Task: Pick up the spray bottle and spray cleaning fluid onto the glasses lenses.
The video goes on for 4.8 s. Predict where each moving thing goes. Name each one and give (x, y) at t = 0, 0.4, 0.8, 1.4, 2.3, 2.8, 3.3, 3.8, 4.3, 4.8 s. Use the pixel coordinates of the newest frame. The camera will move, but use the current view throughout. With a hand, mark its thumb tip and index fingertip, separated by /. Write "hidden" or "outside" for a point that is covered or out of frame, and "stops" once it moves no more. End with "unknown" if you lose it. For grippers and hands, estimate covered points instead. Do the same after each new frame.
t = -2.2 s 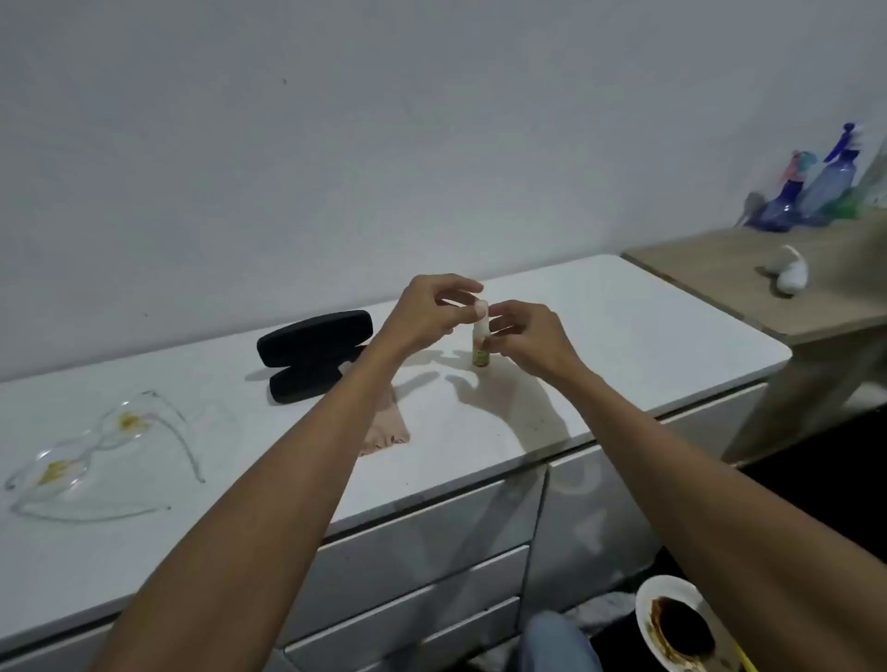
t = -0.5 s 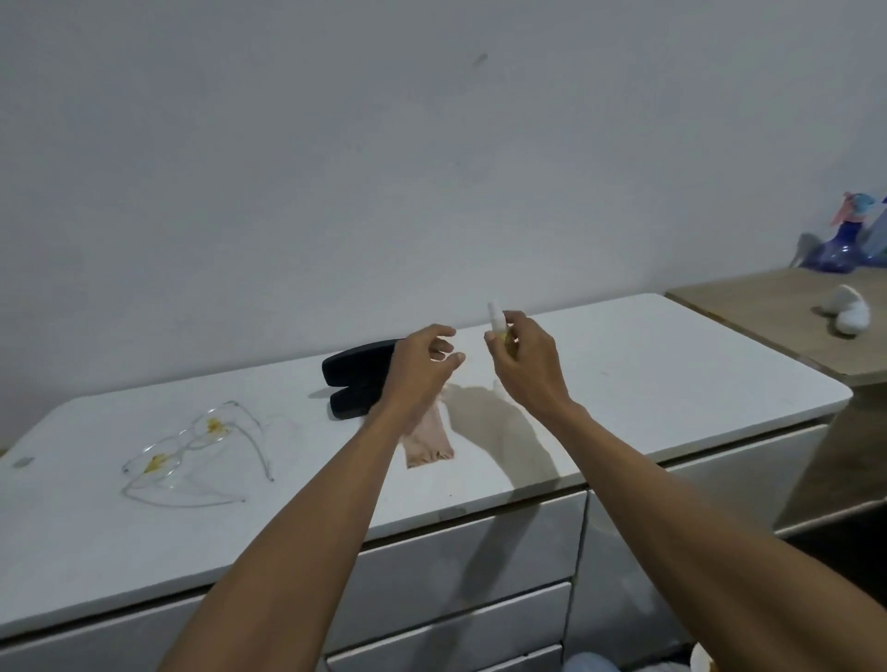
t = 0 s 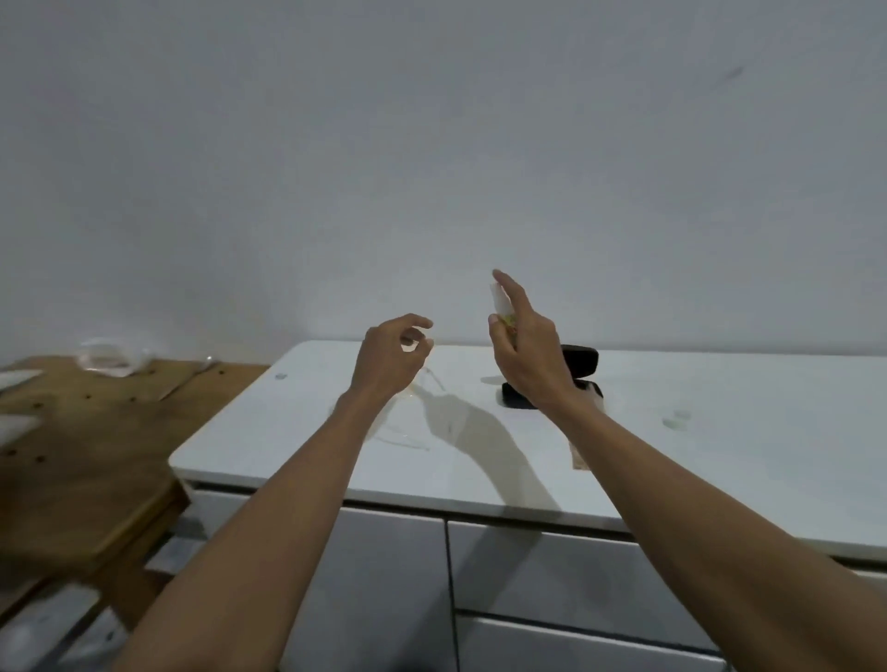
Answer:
small spray bottle with green label: (506, 313) (444, 333) (472, 336) (480, 365) (434, 345) (426, 330) (384, 345) (451, 327) (446, 330) (409, 336)
clear-framed glasses: (412, 395) (412, 395) (385, 389) (385, 365) (395, 332) (389, 330) (395, 325) (385, 315) (392, 310) (411, 298)
left hand: (429, 343)/(432, 332) (330, 411)/(353, 395) (352, 403)/(356, 395) (350, 359)/(346, 352) (353, 339)/(349, 332) (348, 337)/(346, 330) (354, 333)/(348, 326) (342, 326)/(336, 319) (348, 319)/(342, 312) (365, 306)/(360, 299)
right hand: (498, 316)/(496, 272) (445, 339)/(429, 299) (472, 345)/(456, 311) (481, 369)/(467, 347) (429, 338)/(422, 309) (429, 332)/(423, 308) (384, 341)/(379, 312) (453, 317)/(447, 301) (450, 316)/(440, 302) (412, 321)/(402, 308)

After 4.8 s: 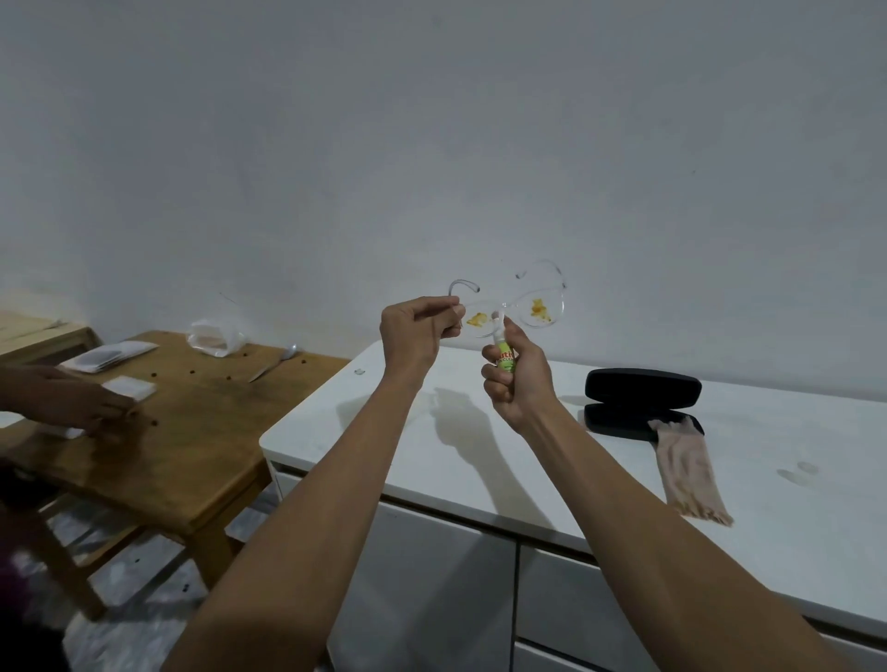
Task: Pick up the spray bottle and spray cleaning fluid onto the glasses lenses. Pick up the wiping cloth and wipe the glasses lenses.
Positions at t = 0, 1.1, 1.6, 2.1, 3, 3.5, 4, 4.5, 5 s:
small spray bottle with green label: (503, 348) (817, 393) (865, 463) (865, 466) stops
clear-framed glasses: (509, 309) (605, 343) (638, 356) (627, 358) (593, 369) (587, 359) (570, 370) (581, 358) (579, 357)
peach wiping cloth: (689, 472) (689, 472) (689, 472) (689, 472) (651, 429) (619, 373) (591, 390) (608, 365) (598, 367)
left hand: (458, 313)/(455, 305) (552, 344)/(551, 337) (581, 354)/(577, 347) (572, 358)/(568, 350) (541, 364)/(541, 358) (536, 356)/(532, 350) (519, 364)/(515, 357) (527, 350)/(525, 344) (525, 350)/(523, 342)
right hand: (504, 331)/(495, 317) (800, 383)/(825, 366) (852, 460)/(866, 444) (768, 417)/(764, 395) (652, 421)/(657, 433) (620, 358)/(620, 353) (595, 379)/(591, 380) (614, 354)/(613, 360) (601, 360)/(609, 361)

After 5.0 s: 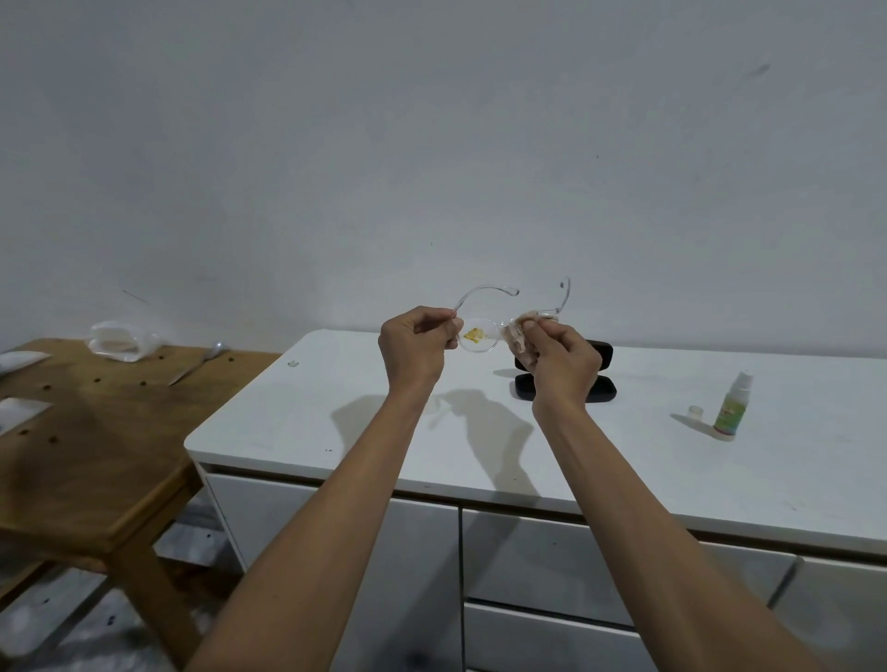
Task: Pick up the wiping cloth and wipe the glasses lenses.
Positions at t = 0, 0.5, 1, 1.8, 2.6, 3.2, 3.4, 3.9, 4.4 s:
clear-framed glasses: (504, 328) (513, 329) (509, 337) (521, 323) (519, 344) (516, 346) (494, 348) (489, 326) (494, 289)
peach wiping cloth: (521, 335) (538, 327) (529, 350) (535, 331) (543, 344) (532, 355) (518, 368) (469, 367) (464, 317)
left hand: (455, 325)/(453, 318) (464, 331)/(461, 327) (462, 337)/(459, 331) (480, 323)/(476, 319) (472, 345)/(468, 340) (469, 342)/(465, 339) (449, 344)/(445, 340) (442, 336)/(440, 330) (449, 323)/(448, 320)
right hand: (524, 330)/(531, 330) (544, 321)/(548, 322) (525, 337)/(530, 340) (534, 318)/(544, 320) (548, 334)/(552, 332) (534, 349)/(539, 354) (520, 358)/(526, 363) (477, 361)/(476, 363) (462, 312)/(466, 310)

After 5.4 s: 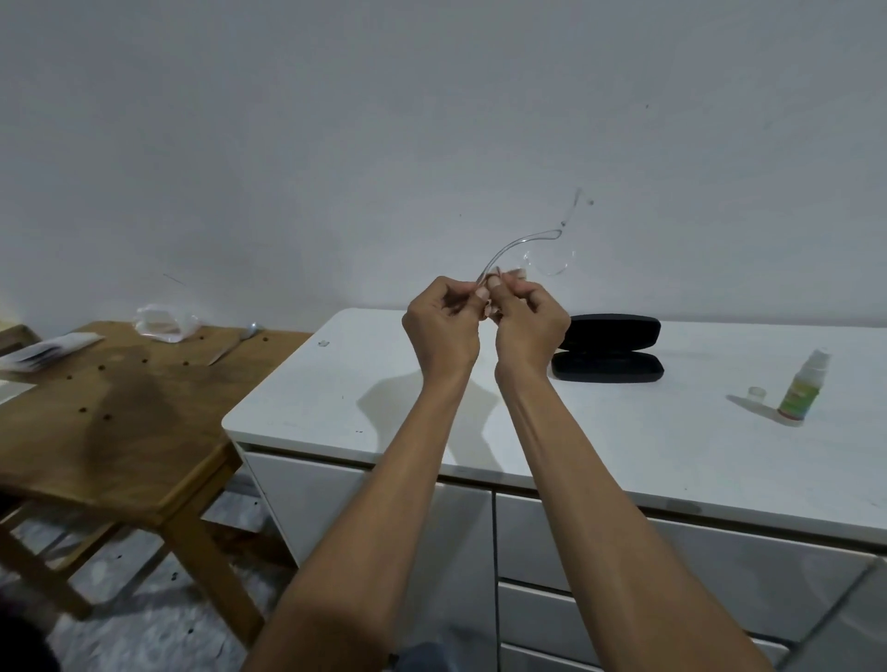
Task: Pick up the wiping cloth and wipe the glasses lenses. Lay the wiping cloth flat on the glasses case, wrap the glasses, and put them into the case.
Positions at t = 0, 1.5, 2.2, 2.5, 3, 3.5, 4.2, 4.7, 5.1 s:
clear-framed glasses: (525, 262) (510, 305) (503, 312) (481, 315) (406, 355) stops
peach wiping cloth: (498, 288) (483, 343) (473, 355) (475, 351) (543, 345) (534, 338) (588, 322) (625, 320) (657, 335)
left hand: (478, 296)/(476, 298) (467, 329)/(464, 326) (451, 324)/(446, 322) (429, 327)/(429, 328) (369, 357)/(372, 350) (356, 383)/(380, 340) (568, 310)/(570, 310) (600, 270)/(601, 273) (583, 260)/(593, 267)
right hand: (491, 288)/(495, 284) (499, 328)/(496, 324) (473, 342)/(477, 341) (480, 337)/(481, 339) (552, 324)/(555, 329) (538, 326)/(535, 330) (601, 295)/(598, 300) (666, 281)/(656, 291) (636, 282)/(649, 293)

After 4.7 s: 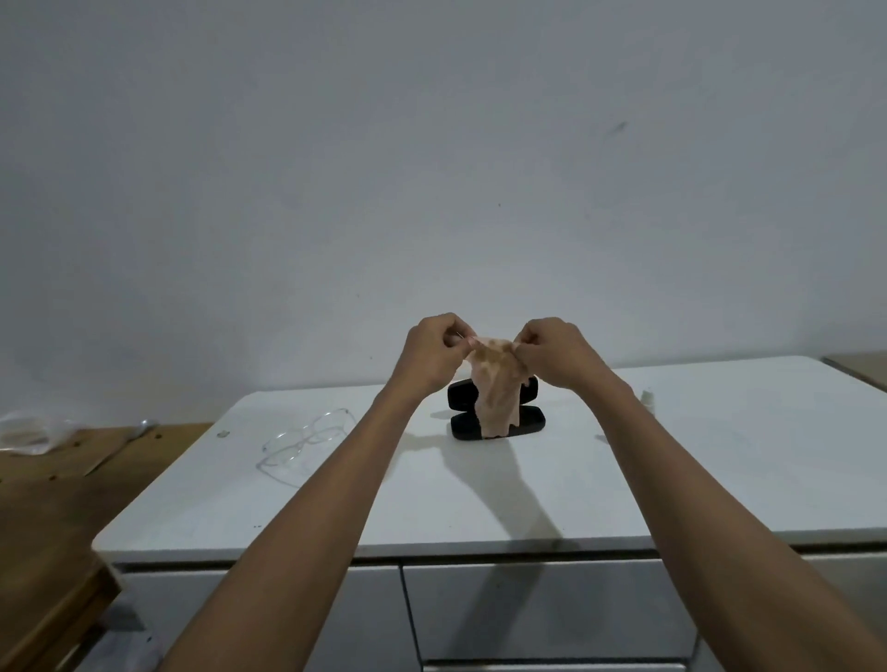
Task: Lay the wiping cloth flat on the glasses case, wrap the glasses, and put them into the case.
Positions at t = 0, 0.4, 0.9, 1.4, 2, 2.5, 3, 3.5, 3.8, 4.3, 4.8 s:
peach wiping cloth: (496, 382) (521, 393) (487, 379) (492, 388) (506, 478) (503, 481) (503, 481) (503, 478) (502, 476) (504, 484) (507, 486)
left hand: (470, 341)/(471, 344) (455, 334)/(464, 339) (440, 337)/(447, 342) (449, 346)/(450, 349) (477, 508)/(467, 512) (466, 426)/(465, 442) (462, 448)/(475, 446) (456, 431)/(455, 431) (472, 471)/(473, 468) (478, 511)/(473, 483) (498, 504)/(478, 460)
right hand: (522, 347)/(517, 355) (496, 350)/(508, 358) (523, 340)/(520, 348) (529, 343)/(529, 348) (553, 495)/(551, 504) (544, 434)/(541, 448) (543, 438)/(538, 439) (539, 427)/(549, 439) (537, 461)/(532, 459) (546, 514)/(536, 475) (537, 470)/(538, 449)

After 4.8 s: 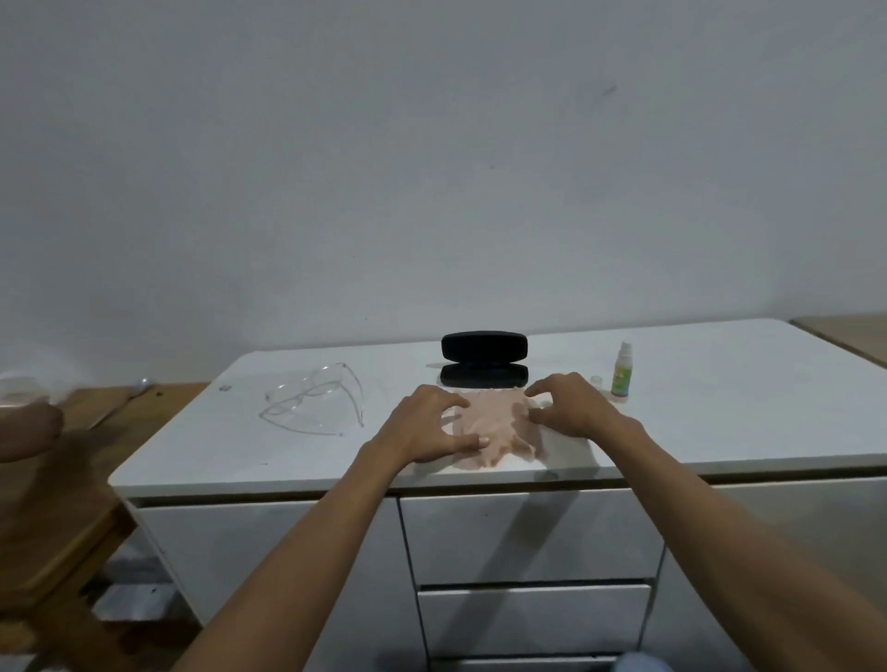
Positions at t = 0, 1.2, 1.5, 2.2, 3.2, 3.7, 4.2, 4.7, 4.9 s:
clear-framed glasses: (309, 394) (309, 394) (309, 394) (311, 377) (495, 411) (492, 419) stops
left hand: (487, 440)/(468, 405) (425, 409)/(410, 387) (296, 417)/(311, 393) (277, 381)/(281, 375) (459, 398)/(455, 394) (430, 407)/(444, 390) (465, 393)/(461, 390) (457, 393)/(461, 392) (455, 396)/(465, 393)
right hand: (522, 412)/(524, 395) (477, 404)/(466, 383) (394, 403)/(375, 389) (380, 363)/(363, 361) (542, 372)/(534, 369) (559, 373)/(545, 363) (516, 394)/(518, 390) (545, 387)/(527, 389) (541, 390)/(521, 392)

